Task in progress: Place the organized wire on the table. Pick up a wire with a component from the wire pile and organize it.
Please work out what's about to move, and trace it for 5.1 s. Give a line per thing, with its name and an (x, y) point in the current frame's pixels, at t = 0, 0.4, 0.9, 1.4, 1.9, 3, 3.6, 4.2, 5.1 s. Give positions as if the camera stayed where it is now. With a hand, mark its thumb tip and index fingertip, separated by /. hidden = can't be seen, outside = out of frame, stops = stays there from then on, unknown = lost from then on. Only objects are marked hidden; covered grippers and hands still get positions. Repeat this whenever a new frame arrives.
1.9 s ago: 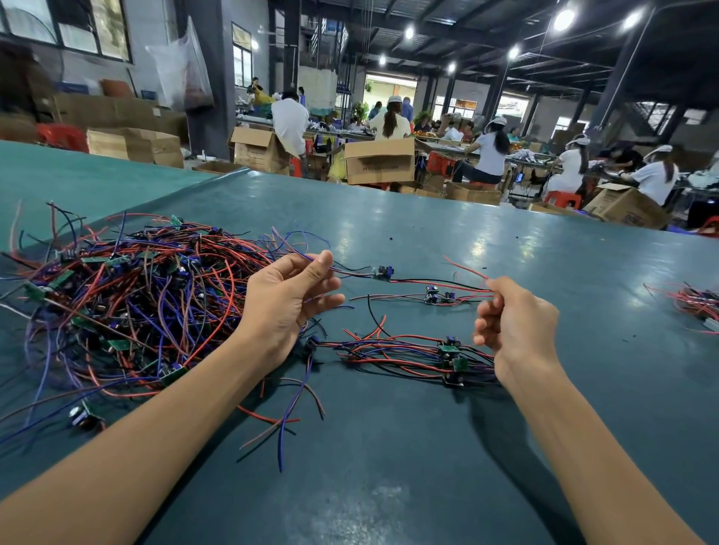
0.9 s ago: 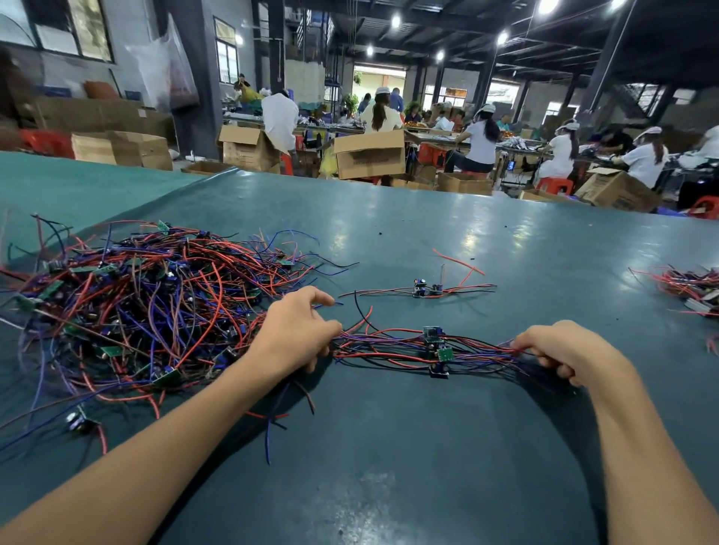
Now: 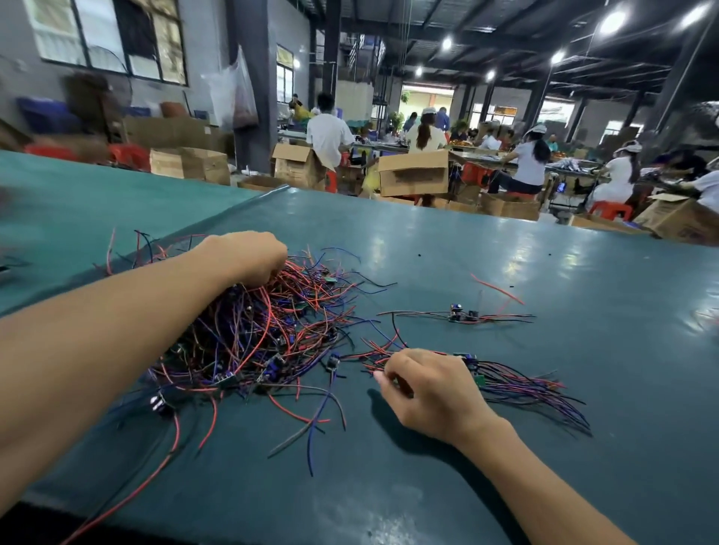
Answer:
wire with small circuit board: hidden hidden (332, 281) (356, 266) (396, 270) (384, 340) (381, 338) (370, 345) (390, 326)
left hand: (258, 272)/(268, 275) (279, 267)/(295, 264) (331, 248)/(329, 249) (380, 162)/(381, 162) (377, 143)/(378, 140) (388, 328)/(386, 333) (363, 289)/(366, 298) (319, 258)/(320, 258) (393, 308)/(397, 323)
right hand: (380, 371)/(396, 377) (379, 371)/(395, 378) (377, 372)/(393, 377) (390, 349)/(391, 341) (366, 276)/(362, 268) (386, 344)/(375, 344) (377, 324)/(352, 351) (364, 329)/(338, 361) (388, 304)/(353, 341)

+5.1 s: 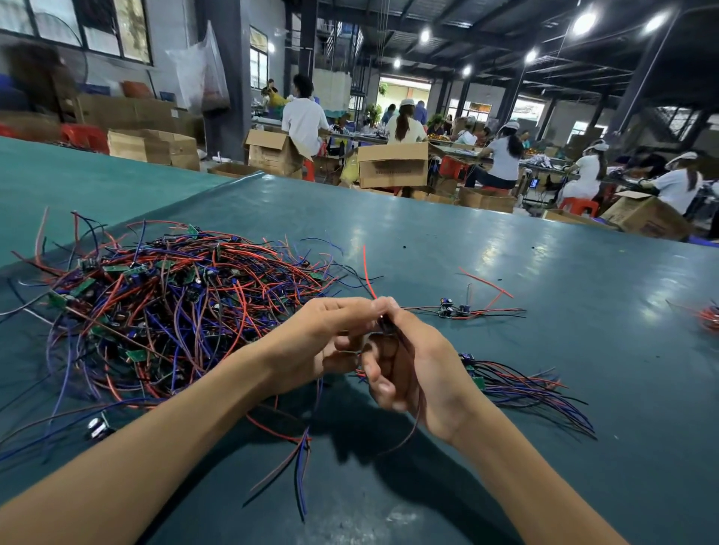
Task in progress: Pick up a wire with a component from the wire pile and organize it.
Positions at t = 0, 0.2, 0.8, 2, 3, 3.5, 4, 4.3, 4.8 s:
wire with small circuit board: (385, 325) (390, 329) (356, 291) (349, 283) (363, 299) (370, 307) (434, 309) (472, 353) (480, 348)
left hand: (389, 304)/(394, 321) (387, 322)/(396, 319) (352, 284)/(370, 281) (344, 288)/(363, 263) (351, 290)/(367, 289) (336, 271)/(356, 284) (351, 283)/(359, 292) (380, 334)/(374, 344) (373, 348)/(365, 358)
right hand: (383, 299)/(343, 343) (388, 292)/(349, 326) (354, 316)/(340, 354) (380, 308)/(372, 312) (392, 312)/(394, 311) (399, 311)/(392, 332) (516, 308)/(509, 323) (544, 342)/(557, 360) (543, 345)/(560, 361)

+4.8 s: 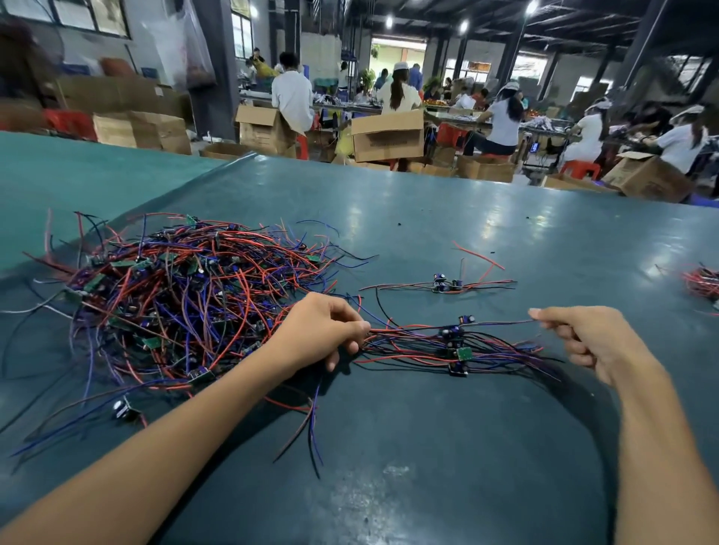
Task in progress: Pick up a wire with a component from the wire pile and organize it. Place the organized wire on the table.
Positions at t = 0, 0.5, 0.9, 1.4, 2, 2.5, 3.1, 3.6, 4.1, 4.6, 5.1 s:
wire with small circuit board: (466, 320) (443, 318) (443, 318) (443, 318) hidden hidden hidden hidden hidden hidden hidden
wire with small circuit board: hidden hidden hidden hidden (350, 233) (371, 279) (377, 306) (380, 323) (380, 323) (373, 269) (357, 263)
left hand: (366, 325)/(360, 335) (325, 233)/(327, 239) (309, 263)/(309, 256) (347, 234)/(349, 211) (347, 225)/(355, 221) (375, 278)/(382, 279) (391, 299)/(389, 304) (397, 320)/(396, 324) (399, 317)/(397, 320) (380, 267)/(388, 263) (356, 251)/(368, 255)
right hand: (526, 315)/(541, 329) (500, 263)/(502, 246) (339, 351)/(323, 342) (341, 349)/(324, 341) (402, 247)/(398, 260) (367, 262)/(363, 272) (406, 253)/(403, 267) (434, 239)/(434, 256) (448, 232)/(438, 253) (406, 229)/(389, 258) (344, 285)/(338, 293)

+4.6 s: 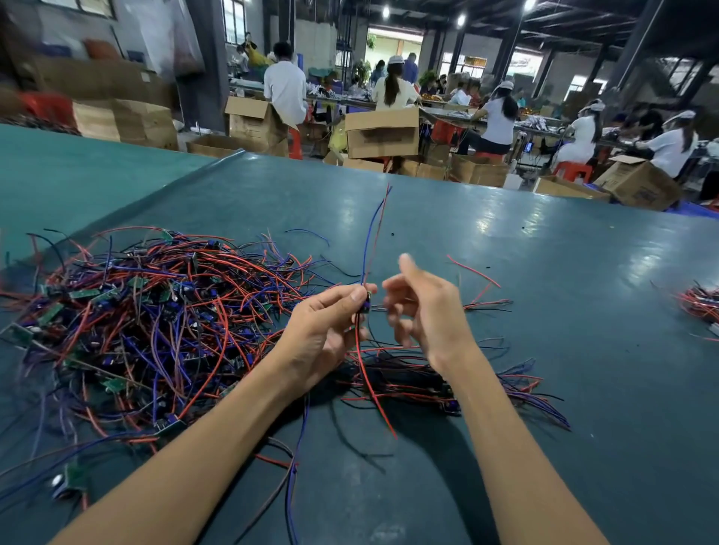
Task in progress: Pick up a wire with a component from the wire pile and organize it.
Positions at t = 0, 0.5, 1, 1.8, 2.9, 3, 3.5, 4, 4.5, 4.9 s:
wire with small circuit board: (364, 301) (346, 292) (333, 283) (335, 269) (474, 322) (472, 343) (437, 374) hidden hidden hidden
left hand: (372, 299)/(380, 294) (346, 280)/(359, 282) (334, 267)/(341, 275) (328, 263)/(339, 266) (429, 336)/(429, 343) (423, 341)/(421, 355) (391, 355)/(382, 345) (266, 297)/(261, 287) (266, 306)/(263, 292) (273, 303)/(268, 285)
right hand: (401, 256)/(382, 286) (333, 316)/(326, 327) (324, 371)/(333, 386) (374, 311)/(372, 368) (497, 298)/(487, 306) (516, 323)/(505, 328) (548, 353)/(559, 362) (302, 366)/(295, 354) (302, 393)/(296, 385) (306, 391)/(297, 383)

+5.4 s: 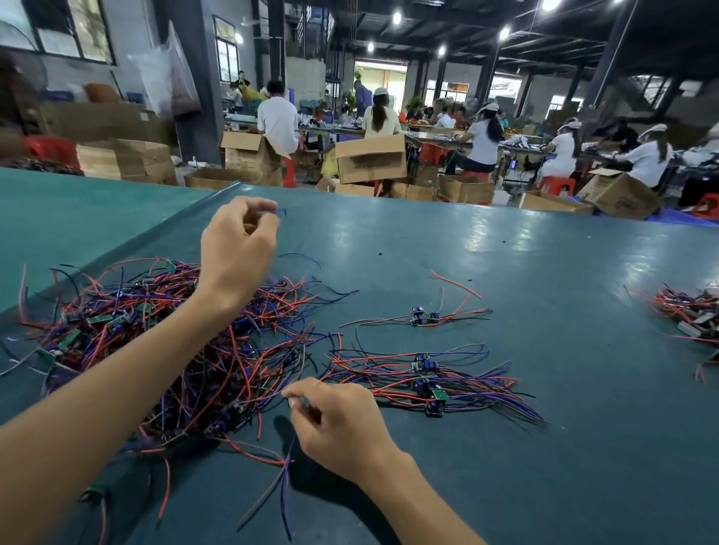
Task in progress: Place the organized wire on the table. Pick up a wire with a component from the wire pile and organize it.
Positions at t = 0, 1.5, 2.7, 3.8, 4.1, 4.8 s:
wire with small circuit board: (249, 227) (373, 332) (372, 400) (317, 313) (334, 315) (342, 321)
left hand: (268, 215)/(278, 206) (350, 376)/(377, 384) (387, 399)/(375, 427) (318, 310)/(317, 313) (336, 309)/(322, 330) (340, 318)/(336, 330)
right hand: (296, 396)/(286, 391) (374, 306)/(360, 322) (388, 315)/(384, 331) (343, 330)/(336, 349) (337, 326)/(336, 336) (361, 315)/(361, 328)

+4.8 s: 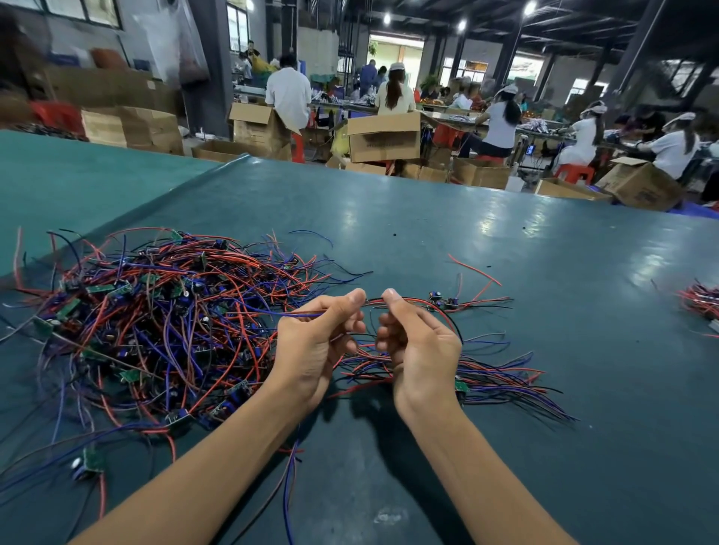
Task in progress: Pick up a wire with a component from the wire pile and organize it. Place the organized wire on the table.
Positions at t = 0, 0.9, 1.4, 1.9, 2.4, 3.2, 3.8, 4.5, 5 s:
wire with small circuit board: (364, 301) (363, 310) (359, 306) (397, 304) (467, 332) (454, 323) (456, 312) (444, 353) hidden
left hand: (363, 297)/(357, 310) (369, 306)/(353, 323) (359, 299)/(350, 309) (333, 281)/(344, 294) (377, 328)/(375, 333) (353, 304)/(350, 319) (351, 312)/(351, 312) (337, 302)/(340, 286) (219, 252)/(227, 254)
right hand: (384, 296)/(384, 310) (444, 293)/(434, 299) (453, 295)/(447, 315) (492, 289)/(486, 302) (559, 303)/(542, 312) (549, 307)/(543, 318) (564, 305)/(539, 301) (572, 327)/(590, 312) (328, 360)/(316, 359)

